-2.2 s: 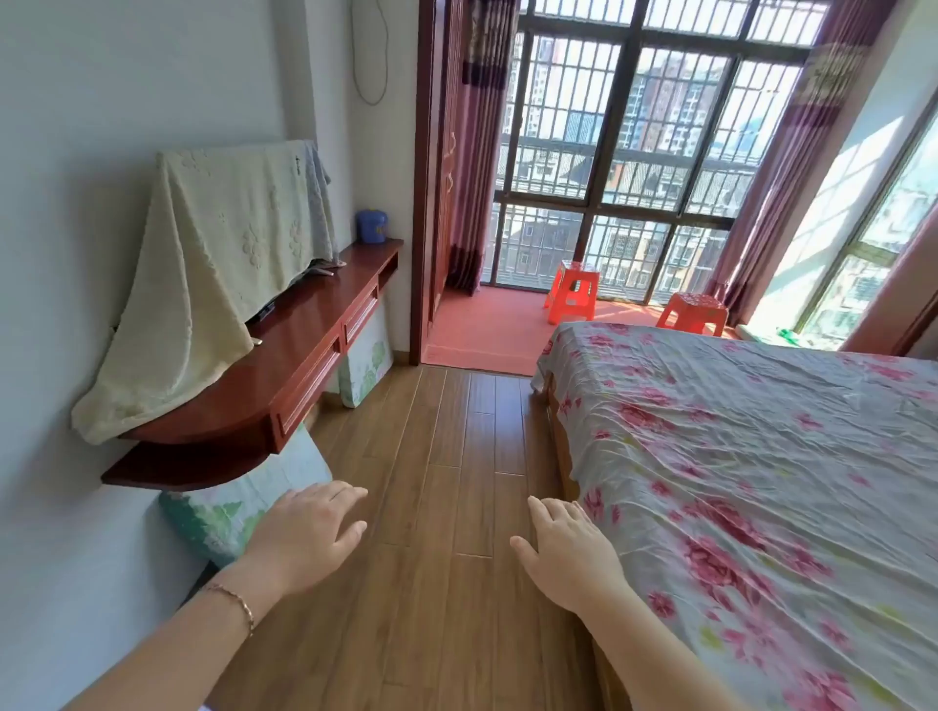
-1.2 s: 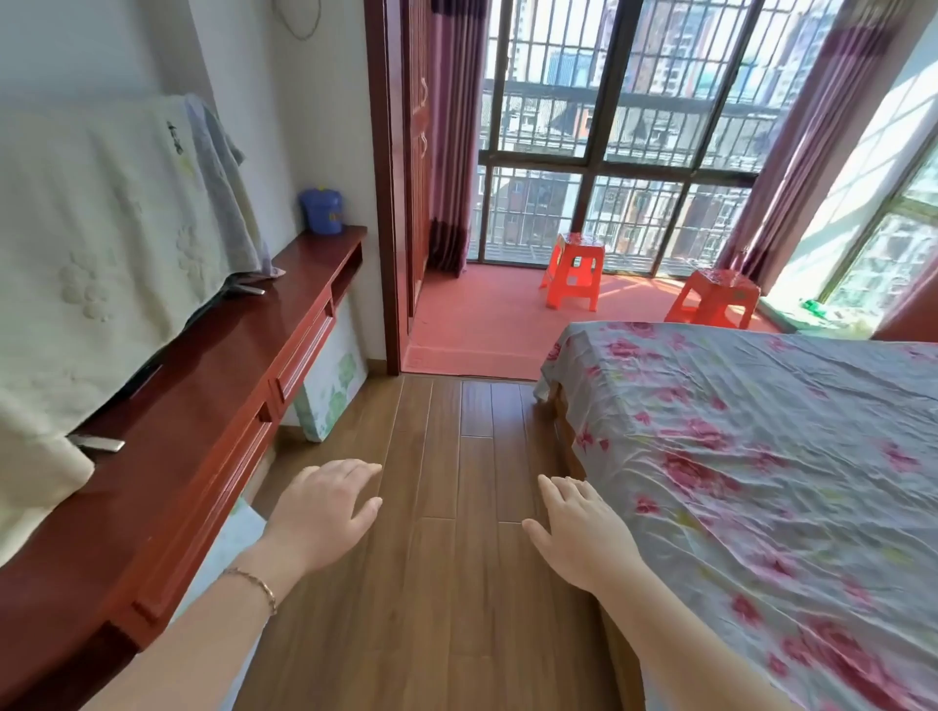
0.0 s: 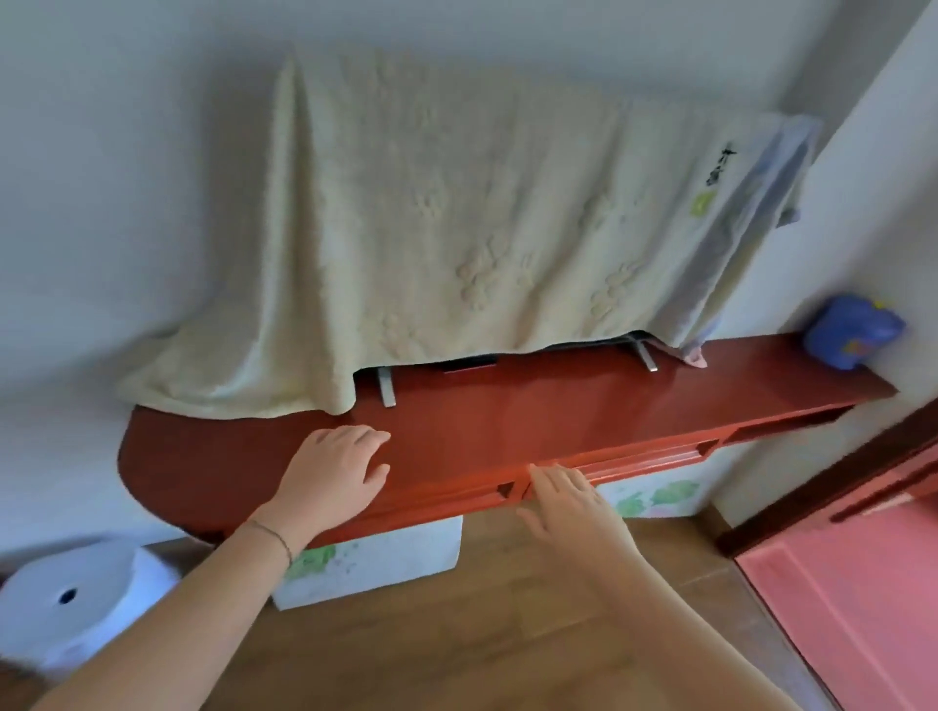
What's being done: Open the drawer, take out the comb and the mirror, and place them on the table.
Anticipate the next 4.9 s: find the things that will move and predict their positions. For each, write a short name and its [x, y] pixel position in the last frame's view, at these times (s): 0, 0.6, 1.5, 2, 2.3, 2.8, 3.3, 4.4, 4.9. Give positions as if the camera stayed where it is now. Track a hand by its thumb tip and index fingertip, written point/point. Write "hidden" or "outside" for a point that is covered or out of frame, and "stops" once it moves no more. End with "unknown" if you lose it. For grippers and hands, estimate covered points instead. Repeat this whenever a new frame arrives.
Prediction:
red-fronted wooden drawer: [399, 515] [399, 515] [386, 517] [396, 529] [405, 578] [420, 617] stops
yellow hand mirror: hidden hidden hidden hidden [362, 530] [362, 530] [362, 530] [402, 524] [415, 528]
cream comb: hidden hidden hidden hidden [440, 513] [440, 513] [440, 513] [433, 537] [456, 556]
left hand: [391, 457]/[394, 423] [351, 499]/[343, 476] [312, 542]/[331, 538] [327, 569]/[341, 555] [332, 626]/[342, 607] [337, 681]/[348, 653] [427, 570]/[439, 580] [397, 569]/[381, 567] [374, 570]/[388, 570]
right hand: [517, 499]/[528, 452] [453, 478]/[445, 441] [461, 515]/[463, 504] [472, 548]/[472, 533] [483, 581]/[495, 573] [499, 633]/[491, 626] [471, 592]/[455, 604] [436, 551]/[444, 546] [469, 556]/[465, 554]

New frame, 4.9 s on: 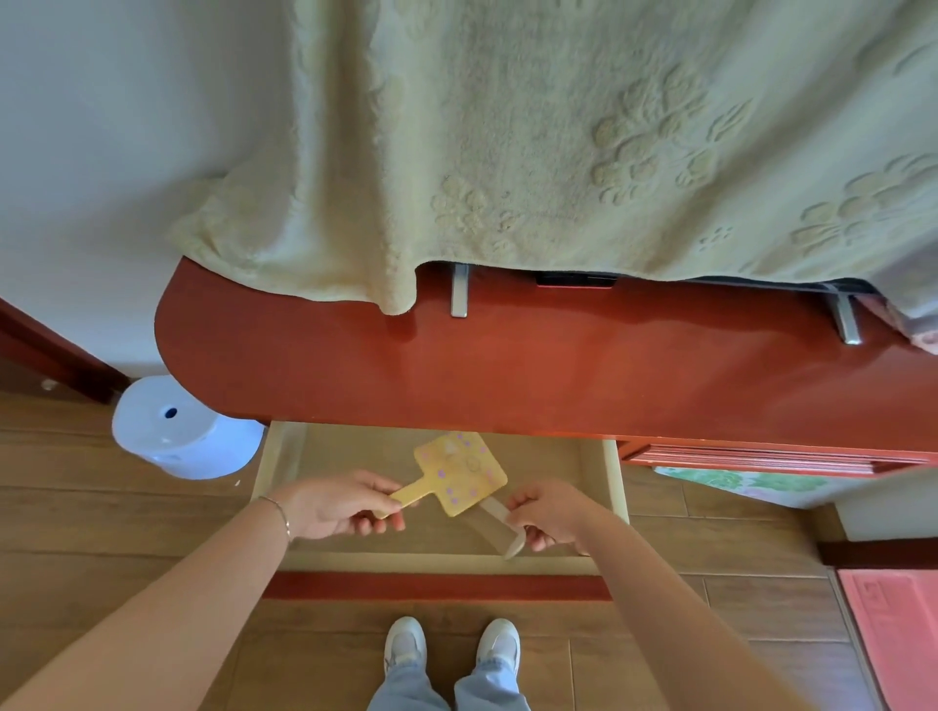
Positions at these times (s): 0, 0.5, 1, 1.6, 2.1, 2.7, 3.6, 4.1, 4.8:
red-fronted wooden drawer: [432, 585] [432, 585] [432, 585] [432, 585] [432, 585] [432, 585] [434, 569] [436, 475] [451, 444]
yellow hand mirror: [456, 475] [500, 442] [535, 347] [515, 322] [513, 329] stops
cream comb: [495, 528] [569, 496] [600, 381] [582, 349] stops
left hand: [399, 508]/[417, 511] [431, 491]/[452, 489] [508, 406]/[520, 399] [515, 373]/[513, 363] [524, 378]/[504, 363] [516, 408]/[499, 379] [418, 607]/[427, 477] [396, 499]/[393, 398] [429, 446]/[429, 383]
right hand: [514, 523]/[510, 519] [585, 490]/[573, 491] [611, 412]/[607, 405] [599, 373]/[597, 368] [596, 370]/[601, 345] [526, 463]/[528, 412] [479, 585]/[487, 468] [513, 491]/[543, 395] [534, 450]/[556, 385]

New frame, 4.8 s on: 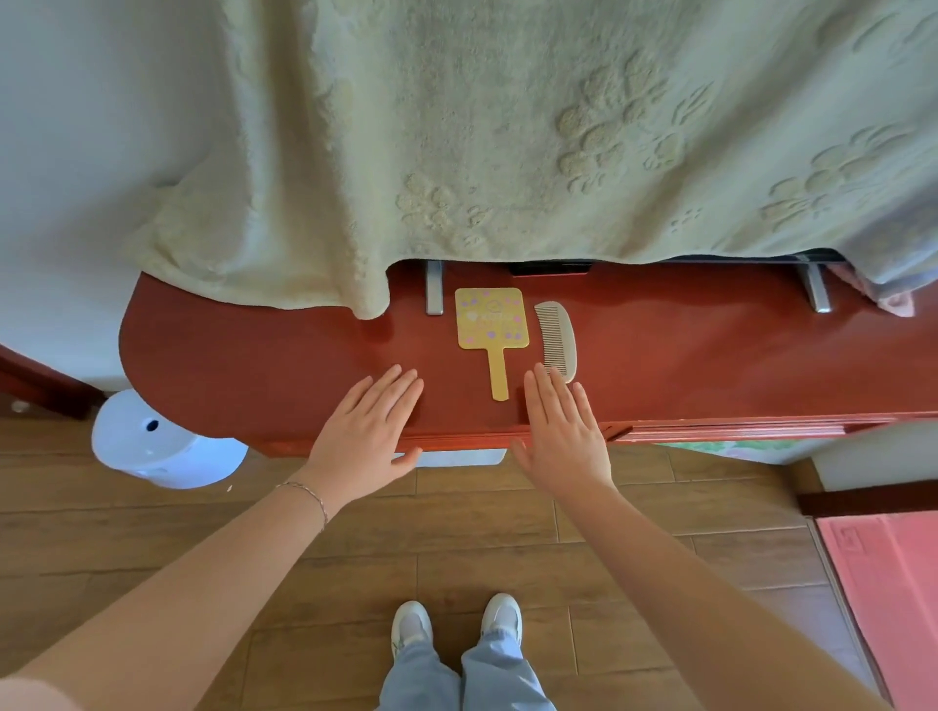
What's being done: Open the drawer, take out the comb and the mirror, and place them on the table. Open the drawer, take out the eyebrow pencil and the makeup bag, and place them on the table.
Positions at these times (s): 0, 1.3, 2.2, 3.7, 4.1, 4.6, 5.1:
red-fronted wooden drawer: [733, 432] [733, 432] [733, 432] [735, 438] [782, 516] [801, 544] [824, 576]
left hand: [414, 448]/[409, 386] [767, 508]/[748, 439] [752, 406]/[736, 344] [632, 456]/[636, 446] [665, 529]/[679, 515] unknown
right hand: [518, 443]/[536, 376] outside [844, 400]/[841, 341] [777, 458]/[780, 442] [809, 532]/[814, 515] unknown

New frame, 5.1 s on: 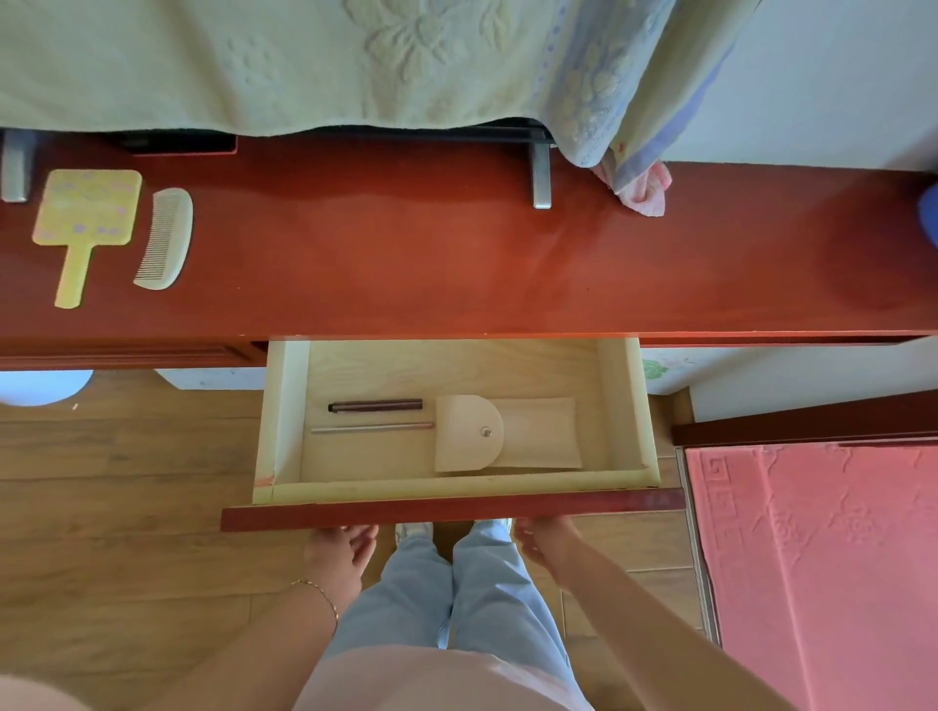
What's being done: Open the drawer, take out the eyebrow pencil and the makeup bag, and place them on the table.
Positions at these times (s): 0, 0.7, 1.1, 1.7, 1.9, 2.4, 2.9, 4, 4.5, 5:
dark brown eyebrow pencil: [375, 406] [375, 406] [340, 451] [306, 398] [279, 369] [265, 259] [236, 217] [258, 227] stops
thin pale eyebrow pencil: [374, 427] [374, 427] [374, 427] [374, 427] [340, 468] [335, 443] [320, 215] [300, 242] stops
cream makeup pouch: [506, 432] [506, 432] [506, 432] [506, 432] [506, 432] [506, 432] [506, 432] [506, 432] [501, 431] [442, 312]
left hand: [301, 555]/[305, 537] [359, 424]/[369, 422] [376, 467]/[380, 459] [337, 420]/[332, 419] [331, 397]/[332, 389] [319, 289]/[315, 281] [268, 231]/[256, 230] [432, 366]/[425, 374] [444, 408]/[440, 410] [397, 239]/[396, 219]
right hand: [524, 528]/[514, 529] [413, 426]/[407, 422] [417, 445]/[414, 439] [416, 454]/[415, 462] [409, 463]/[408, 470] [397, 450]/[400, 460] [348, 249]/[359, 251] [502, 386]/[498, 390] [560, 408]/[564, 393] [513, 351]/[509, 351]

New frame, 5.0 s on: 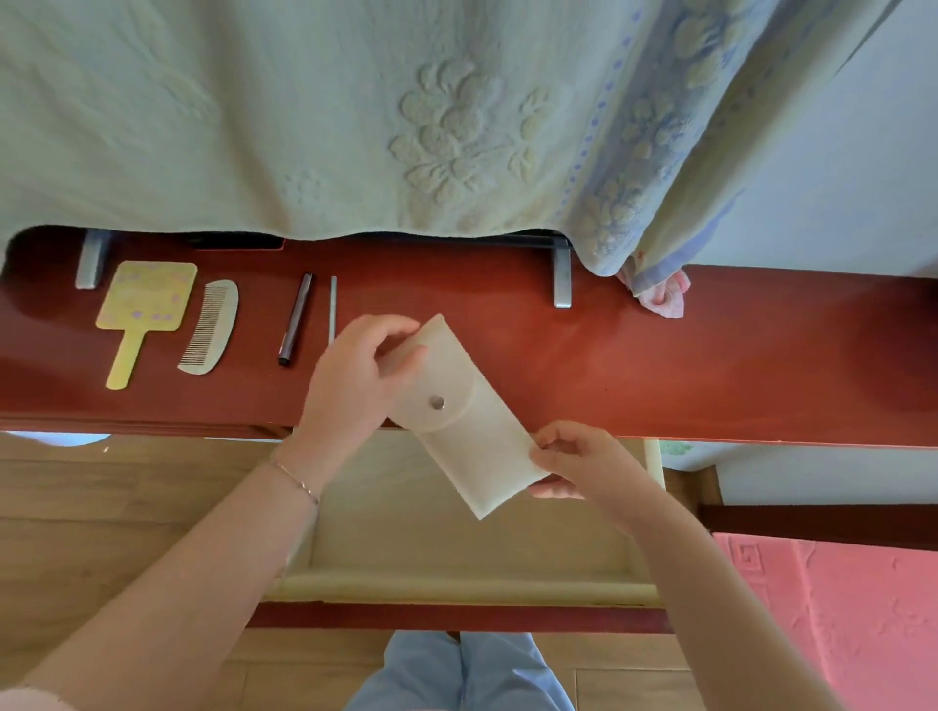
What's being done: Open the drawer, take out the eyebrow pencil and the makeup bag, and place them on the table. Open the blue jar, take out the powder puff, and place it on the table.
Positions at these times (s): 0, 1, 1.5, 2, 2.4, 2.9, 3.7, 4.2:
red-fronted wooden drawer: [469, 619] [469, 619] [472, 611] [468, 551] [473, 468] [480, 443] hidden hidden
cream makeup pouch: [460, 419] [421, 333] stops
left hand: [421, 348]/[422, 329] [414, 312]/[420, 284] [456, 620]/[469, 527] [443, 579]/[463, 484] [442, 481]/[462, 410] [429, 420]/[468, 399] [687, 503]/[712, 453] [865, 521]/[877, 468]
right hand: [528, 455]/[524, 456] [479, 384]/[481, 376] [492, 637]/[506, 518] [516, 594]/[527, 472] [524, 497]/[540, 402] [531, 448]/[546, 374] [816, 665]/[889, 603] outside

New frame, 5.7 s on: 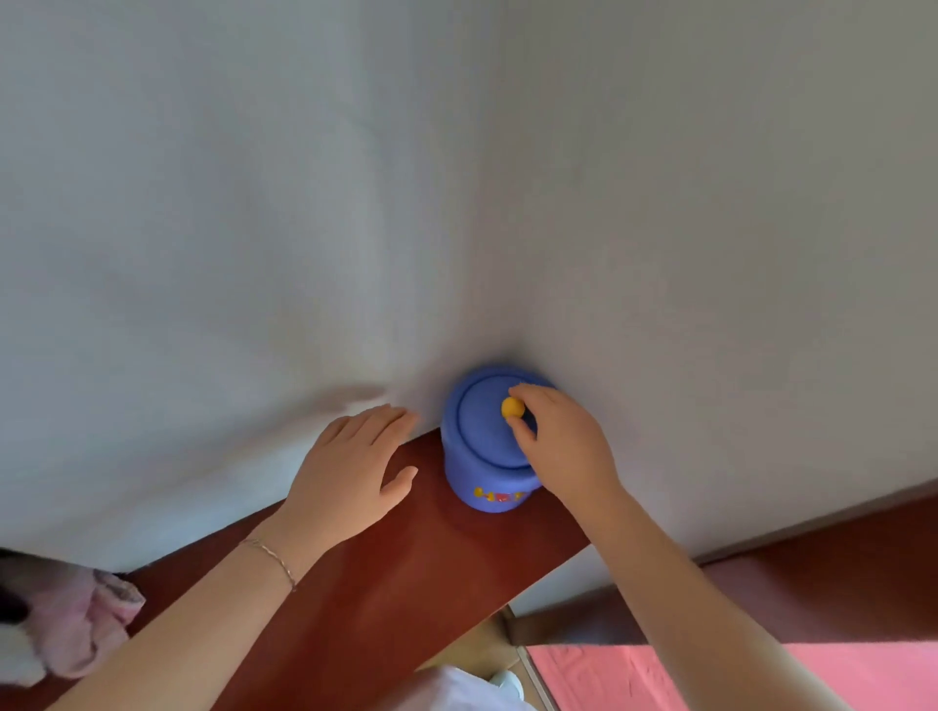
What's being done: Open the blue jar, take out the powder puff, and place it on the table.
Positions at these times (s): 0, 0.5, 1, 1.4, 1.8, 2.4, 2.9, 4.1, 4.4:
blue jar lid with yellow knob: [503, 419] [539, 379] [564, 372] [567, 381] [555, 371] [502, 407] [501, 418] stops
round white powder puff: hidden [513, 441] [520, 446] [525, 450] [513, 428] [361, 484] [301, 576] [301, 589] [301, 589]
left hand: [408, 468]/[406, 425] [465, 428]/[468, 397] [525, 428]/[518, 443] [524, 415]/[519, 424] [514, 382]/[505, 401] [336, 448]/[349, 433] [273, 551]/[287, 534] [300, 541]/[307, 524] [310, 543]/[312, 526]
right hand: [513, 412]/[514, 399] [556, 364]/[552, 352] [589, 353]/[585, 337] [592, 366]/[588, 347] [580, 356]/[575, 340] [517, 396]/[514, 382] [514, 411]/[516, 393] [515, 405]/[523, 413] [509, 411]/[526, 378]

